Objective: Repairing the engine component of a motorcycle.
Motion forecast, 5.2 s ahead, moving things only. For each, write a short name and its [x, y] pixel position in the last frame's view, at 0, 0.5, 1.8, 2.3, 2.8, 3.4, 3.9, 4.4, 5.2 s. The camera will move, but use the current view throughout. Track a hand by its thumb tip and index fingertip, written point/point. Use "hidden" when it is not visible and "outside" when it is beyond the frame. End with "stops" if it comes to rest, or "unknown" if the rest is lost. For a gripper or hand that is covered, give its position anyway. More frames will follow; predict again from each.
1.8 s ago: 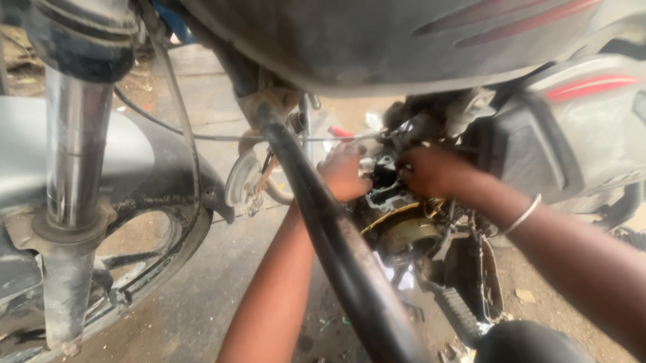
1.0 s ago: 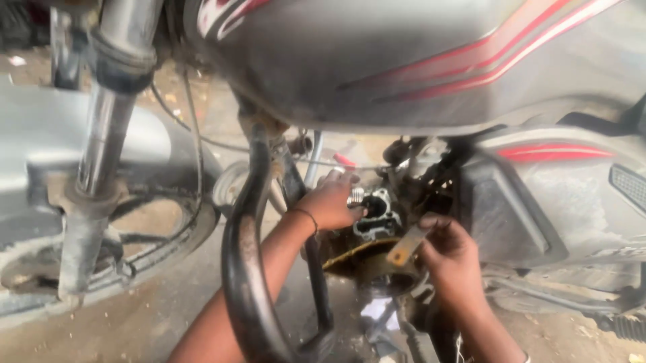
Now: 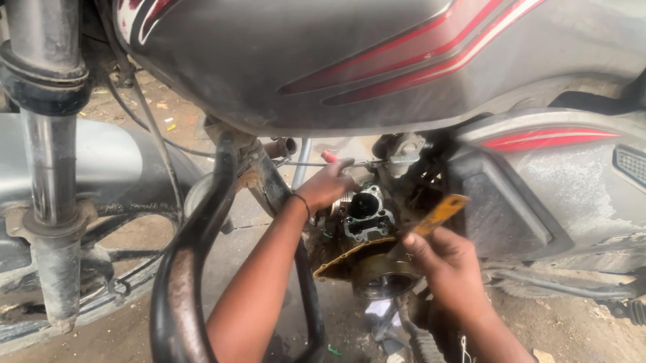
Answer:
yellow and steel scraper blade: [431, 222] [425, 222] [390, 209] [394, 199] [393, 194] [397, 193] [394, 195] [393, 193] [402, 198]
left hand: [357, 183]/[352, 158] [354, 177]/[342, 158] [326, 204]/[352, 168] [333, 210]/[349, 169] [338, 216]/[352, 169] [342, 213]/[363, 171] [339, 210]/[361, 169] [336, 210]/[358, 170] [334, 221]/[361, 172]
right hand: [409, 236]/[404, 240] [409, 239]/[406, 249] [377, 203]/[377, 203] [386, 193]/[386, 210] [377, 192]/[387, 205] [384, 196]/[388, 182] [382, 194]/[389, 176] [379, 193]/[384, 178] [389, 194]/[394, 197]

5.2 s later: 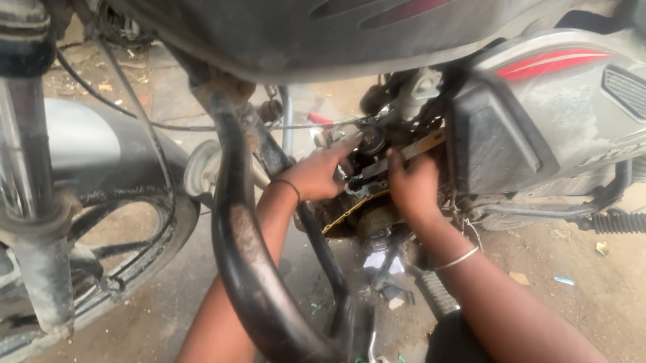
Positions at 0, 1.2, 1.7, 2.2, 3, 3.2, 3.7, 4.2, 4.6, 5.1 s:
yellow and steel scraper blade: [404, 154] outside hidden hidden hidden hidden hidden hidden hidden hidden
open-ended steel wrench: hidden [397, 358] [397, 358] [399, 313] [405, 213] [388, 196] [344, 156] [333, 154] [337, 131] [342, 134]
left hand: [340, 186]/[361, 132] [345, 173]/[348, 166] [340, 183]/[359, 134] [359, 184]/[369, 174] [326, 186]/[347, 182] [325, 189]/[353, 176] [319, 164]/[330, 150] [310, 127]/[305, 91] [312, 132]/[310, 95] [314, 131]/[309, 91]
right hand: [391, 151]/[394, 154] outside outside outside [434, 244]/[424, 210] [418, 218]/[408, 186] [367, 177]/[364, 157] [349, 165]/[347, 158] [347, 164]/[348, 157] [355, 164]/[349, 151]

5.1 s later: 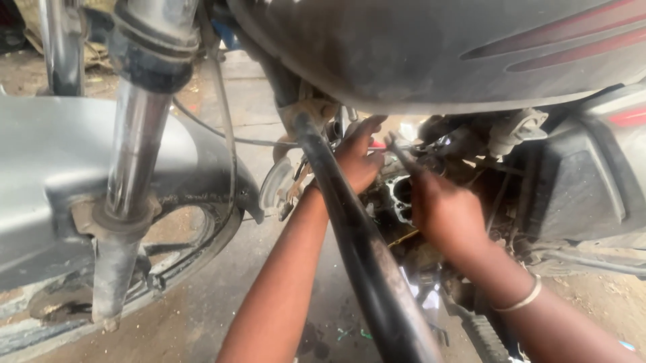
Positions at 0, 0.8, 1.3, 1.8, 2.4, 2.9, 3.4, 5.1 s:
open-ended steel wrench: [406, 159] hidden hidden [416, 164] [402, 184] [432, 189] [499, 221] outside
left hand: [380, 155]/[378, 114] [378, 159]/[379, 118] [378, 162]/[382, 122] [378, 163]/[381, 122] [380, 165]/[386, 124] [391, 177]/[385, 159] [389, 188]/[388, 180] unknown
right hand: [417, 191]/[412, 177] [417, 195]/[410, 181] [423, 191]/[415, 175] [418, 184]/[417, 178] [418, 200]/[411, 183] [451, 208]/[446, 194] [513, 252]/[510, 226] outside

